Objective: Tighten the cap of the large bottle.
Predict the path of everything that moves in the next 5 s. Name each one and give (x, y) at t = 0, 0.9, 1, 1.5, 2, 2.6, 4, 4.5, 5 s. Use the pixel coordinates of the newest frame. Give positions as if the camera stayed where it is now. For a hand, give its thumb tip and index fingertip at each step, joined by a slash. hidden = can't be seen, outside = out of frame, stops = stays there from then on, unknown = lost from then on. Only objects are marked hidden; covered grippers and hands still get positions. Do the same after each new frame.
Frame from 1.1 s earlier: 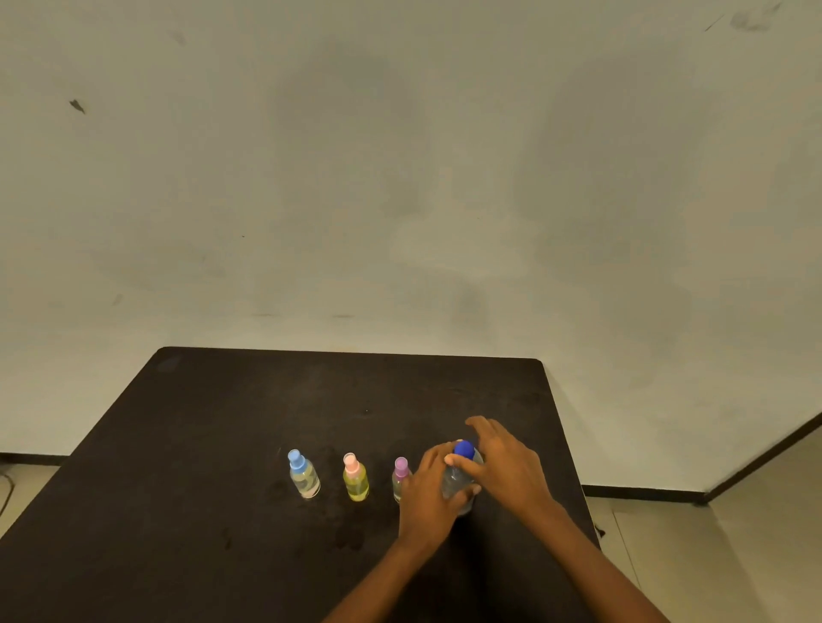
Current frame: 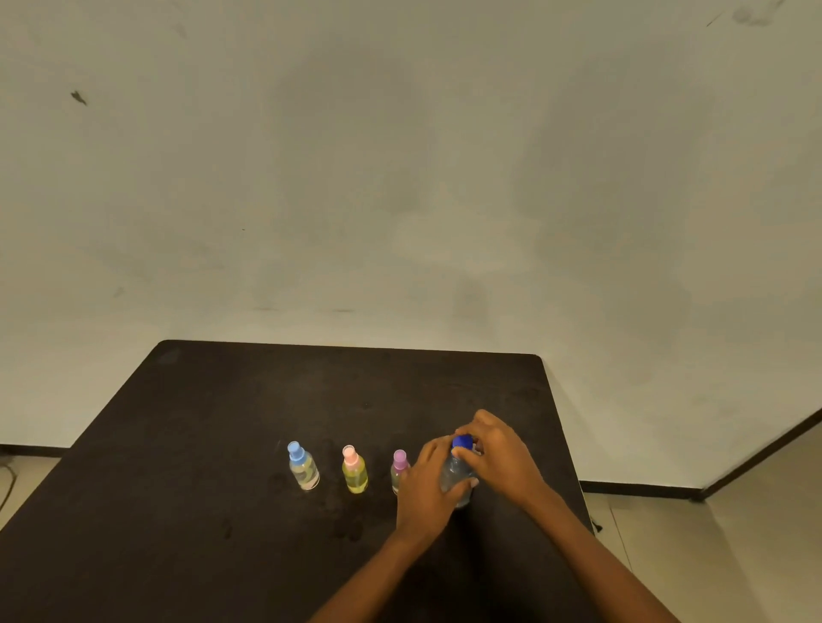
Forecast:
right hand: (451, 446)/(454, 428) (452, 441)/(460, 437) (451, 439)/(463, 436) (455, 443)/(449, 425) (441, 442)/(454, 410) (459, 448)/(453, 429) (449, 457)/(457, 431) (442, 440)/(449, 431) (442, 446)/(452, 435)

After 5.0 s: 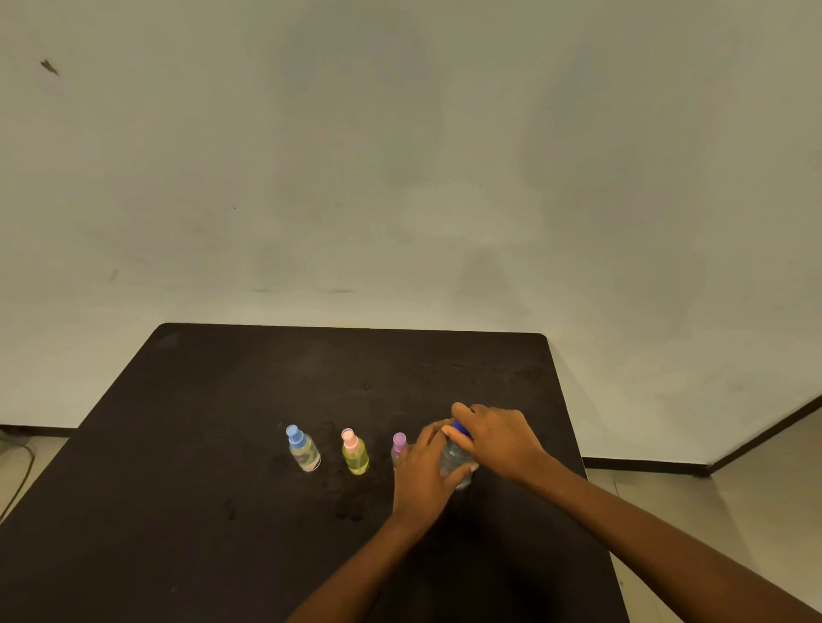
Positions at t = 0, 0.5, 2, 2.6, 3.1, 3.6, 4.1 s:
left hand: (478, 458)/(461, 427) (471, 461)/(460, 425) (406, 471)/(377, 444) (399, 480)/(386, 465) (313, 470)/(286, 442) (305, 453)/(305, 441) (305, 455)/(303, 430)
right hand: (442, 428)/(452, 418) (441, 421)/(457, 408) (446, 476)/(473, 428) (464, 512)/(470, 494) (337, 479)/(363, 453) (339, 462)/(357, 453) (333, 469)/(357, 447)

